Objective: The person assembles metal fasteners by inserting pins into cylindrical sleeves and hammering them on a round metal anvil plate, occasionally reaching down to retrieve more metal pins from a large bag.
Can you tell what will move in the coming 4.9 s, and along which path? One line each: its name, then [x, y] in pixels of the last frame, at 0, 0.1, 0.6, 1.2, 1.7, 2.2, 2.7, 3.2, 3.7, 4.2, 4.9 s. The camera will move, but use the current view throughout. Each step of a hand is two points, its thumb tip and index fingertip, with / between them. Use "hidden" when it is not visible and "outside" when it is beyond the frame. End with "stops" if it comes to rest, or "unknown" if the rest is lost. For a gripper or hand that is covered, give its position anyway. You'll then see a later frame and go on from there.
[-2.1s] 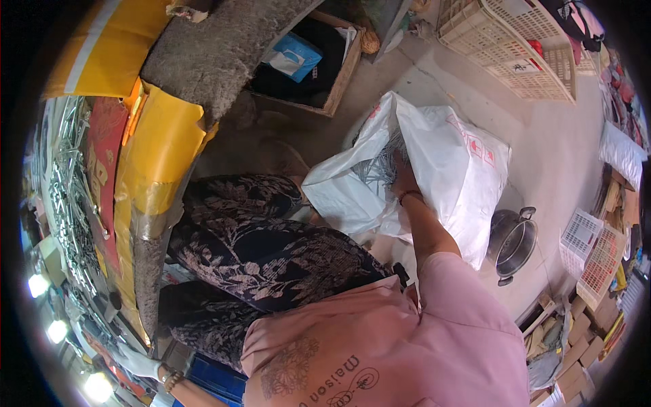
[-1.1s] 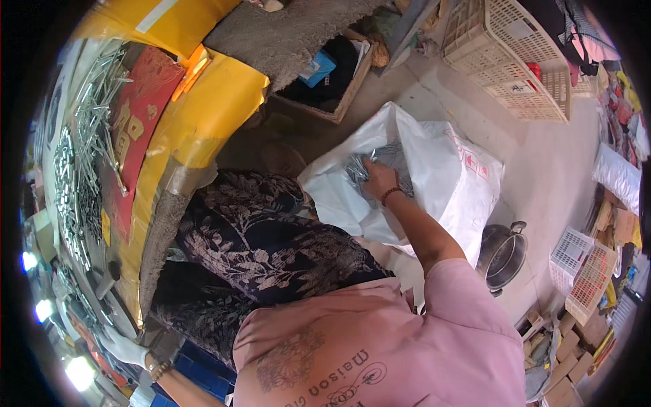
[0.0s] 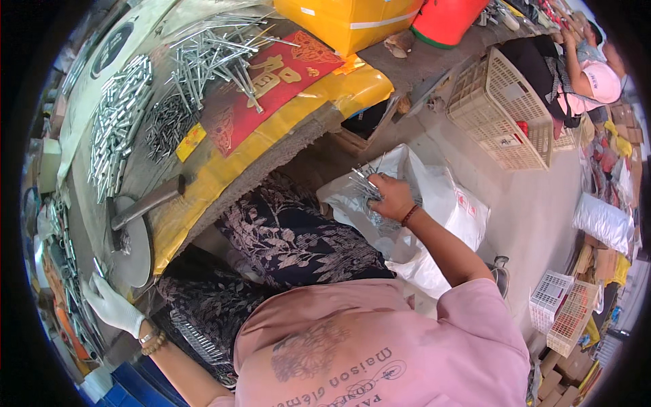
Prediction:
bunch of long silver pins: [368, 189] [374, 187] [411, 178] [476, 142] [283, 16] [260, 46] [202, 53] stops
silver cylindrical sleeve: [99, 268] [99, 267] [99, 264] [101, 262] [105, 269] [105, 270] [108, 269] [107, 266] [108, 257] [142, 260] [144, 259]
long silver pin: hidden hidden hidden hidden hidden hidden hidden [258, 76] [152, 228] [149, 247] [147, 251]
left hand: [92, 276]/[82, 276] [94, 276]/[83, 275] [95, 270]/[83, 266] [100, 268]/[84, 264] [110, 267]/[91, 265] [112, 267]/[92, 266] [112, 271]/[95, 267] [113, 273]/[94, 265] [111, 260]/[98, 255] [142, 267]/[136, 262] [145, 270]/[138, 263]
right hand: [370, 203]/[371, 183] [375, 199]/[375, 179] [410, 192]/[413, 168] [469, 154]/[460, 100] [210, 19]/outside [229, 42]/[229, 5] [263, 94]/[232, 83] [264, 56]/[247, 55] [161, 232]/[153, 226] [168, 235]/[155, 235] [167, 242]/[153, 243]

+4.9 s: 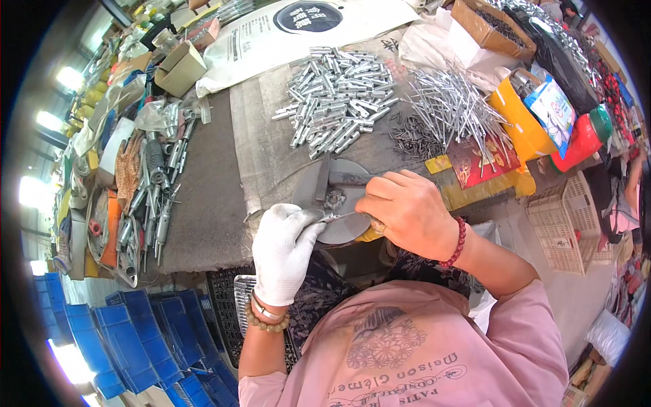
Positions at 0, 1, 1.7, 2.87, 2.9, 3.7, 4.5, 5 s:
hammer: [352, 179] [352, 179] [352, 179] [352, 179] [352, 179] [352, 179] [363, 202] [365, 194]
right hand: [374, 217]/[366, 212] [433, 167]/[428, 162] [339, 218]/[311, 204] [327, 231]/[296, 220] [327, 232]/[295, 221] [376, 207]/[350, 181] [411, 223]/[371, 199] [413, 218]/[374, 194]

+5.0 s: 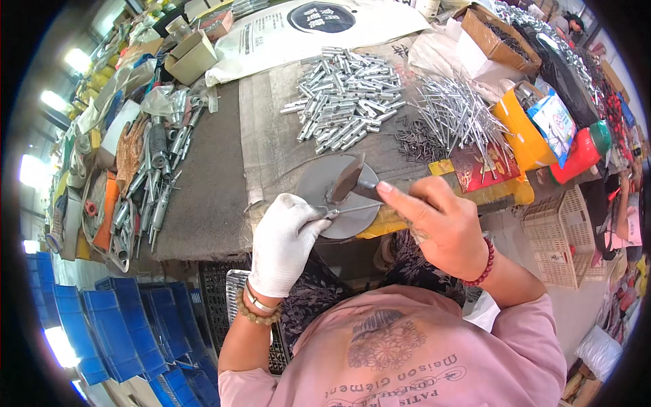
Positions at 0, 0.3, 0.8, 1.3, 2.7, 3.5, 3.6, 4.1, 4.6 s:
hammer: [370, 190] [363, 182] [370, 173] [370, 173] [353, 183] [371, 177] stops
silver cylindrical sleeve: [330, 215] [329, 215] [330, 215] [329, 215] [325, 219] [320, 234] [321, 235] [288, 242] hidden
long silver pin: [359, 208] [360, 208] [355, 214] [354, 214] [355, 209] [346, 258] [346, 259] [317, 278] hidden
left hand: [321, 226]/[320, 216] [321, 226]/[320, 216] [322, 227]/[320, 216] [323, 225]/[321, 214] [317, 228]/[316, 217] [313, 252]/[295, 224] [317, 255]/[294, 226] [295, 260]/[264, 234] [248, 298]/[237, 298]
right hand: [416, 217]/[379, 189] [406, 198]/[372, 170] [391, 215]/[380, 209] [390, 209]/[376, 207] [398, 202]/[363, 180] [364, 282]/[351, 269] [362, 283]/[351, 270] [361, 273]/[339, 250] [378, 221]/[365, 207]

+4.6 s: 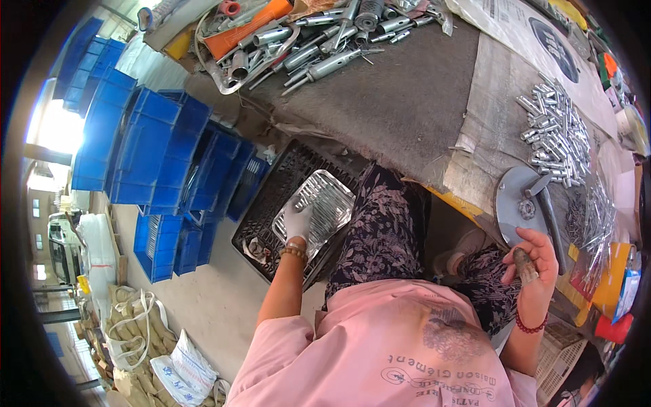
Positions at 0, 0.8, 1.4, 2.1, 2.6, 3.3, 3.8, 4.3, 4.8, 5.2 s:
silver cylindrical sleeve: hidden hidden [520, 137] [494, 217] [495, 215] [494, 216] [490, 216] [494, 217] stops
left hand: [310, 205]/[297, 197] [291, 116]/[296, 112] [519, 141]/[523, 129] [484, 223]/[496, 212] [486, 219]/[494, 211] [482, 215]/[490, 210] [480, 217]/[489, 210] [484, 221]/[494, 213] stops
right hand: [519, 250]/[518, 230] [492, 263]/[494, 236] [530, 276]/[539, 258] [579, 254]/[589, 247] [524, 253]/[529, 239] [516, 250]/[518, 237] [537, 241]/[542, 226] [562, 235]/[563, 224] [558, 227]/[562, 222] [567, 223]/[573, 211]

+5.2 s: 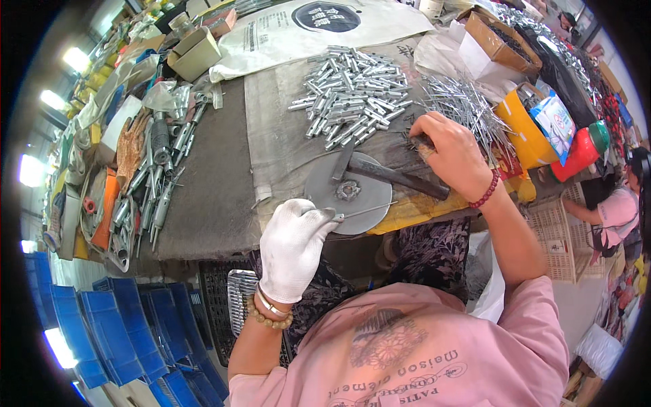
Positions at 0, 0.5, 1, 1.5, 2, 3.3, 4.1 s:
long silver pin: [369, 209] [370, 208] [357, 214] [370, 210] [370, 209] [354, 213] hidden
right hand: [423, 148]/[419, 134] [418, 152]/[402, 140] [357, 201]/[329, 183] [437, 154]/[409, 117] [435, 133]/[418, 124] [362, 217]/[326, 188] [337, 228]/[292, 207]

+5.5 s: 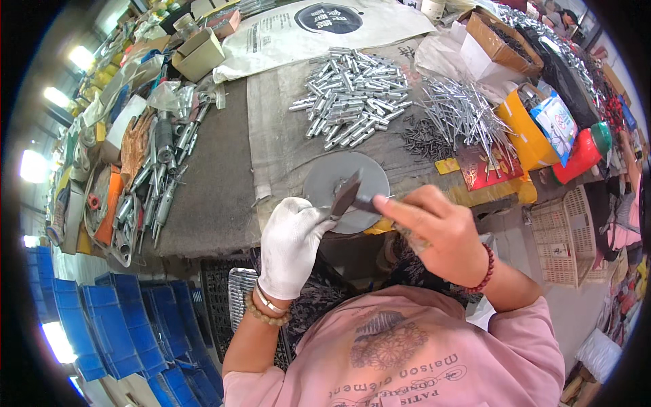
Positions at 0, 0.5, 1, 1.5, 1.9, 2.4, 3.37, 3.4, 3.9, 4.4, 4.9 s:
hammer: [368, 205] [364, 210] [366, 192] [388, 171] [388, 171] [376, 168] [374, 186] [371, 188] [377, 187] stops
silver cylindrical sleeve: [332, 216] [333, 218] [334, 215] [334, 215] [333, 217] [333, 216] [333, 218] [333, 218] [333, 219] [300, 233] hidden
long silver pin: hidden [384, 205] [359, 209] [361, 212] [357, 213] [367, 209] [360, 213] [357, 215] [355, 245] [326, 273] hidden
left hand: [327, 226]/[324, 217] [328, 229]/[324, 218] [327, 227]/[329, 213] [323, 228]/[335, 208] [321, 229]/[333, 209] [322, 229]/[331, 211] [325, 229]/[324, 217] [325, 230]/[324, 217] [316, 239]/[301, 214] [311, 250]/[284, 224] [250, 298]/[240, 299]
right hand: [412, 225]/[377, 200] [409, 231]/[371, 210] [409, 217]/[375, 189] [400, 219]/[384, 206] [392, 218]/[386, 213] [408, 188]/[389, 167] [400, 214]/[377, 198] [398, 217]/[378, 204] [371, 271]/[364, 257] [365, 268]/[348, 243] [382, 227]/[368, 210]

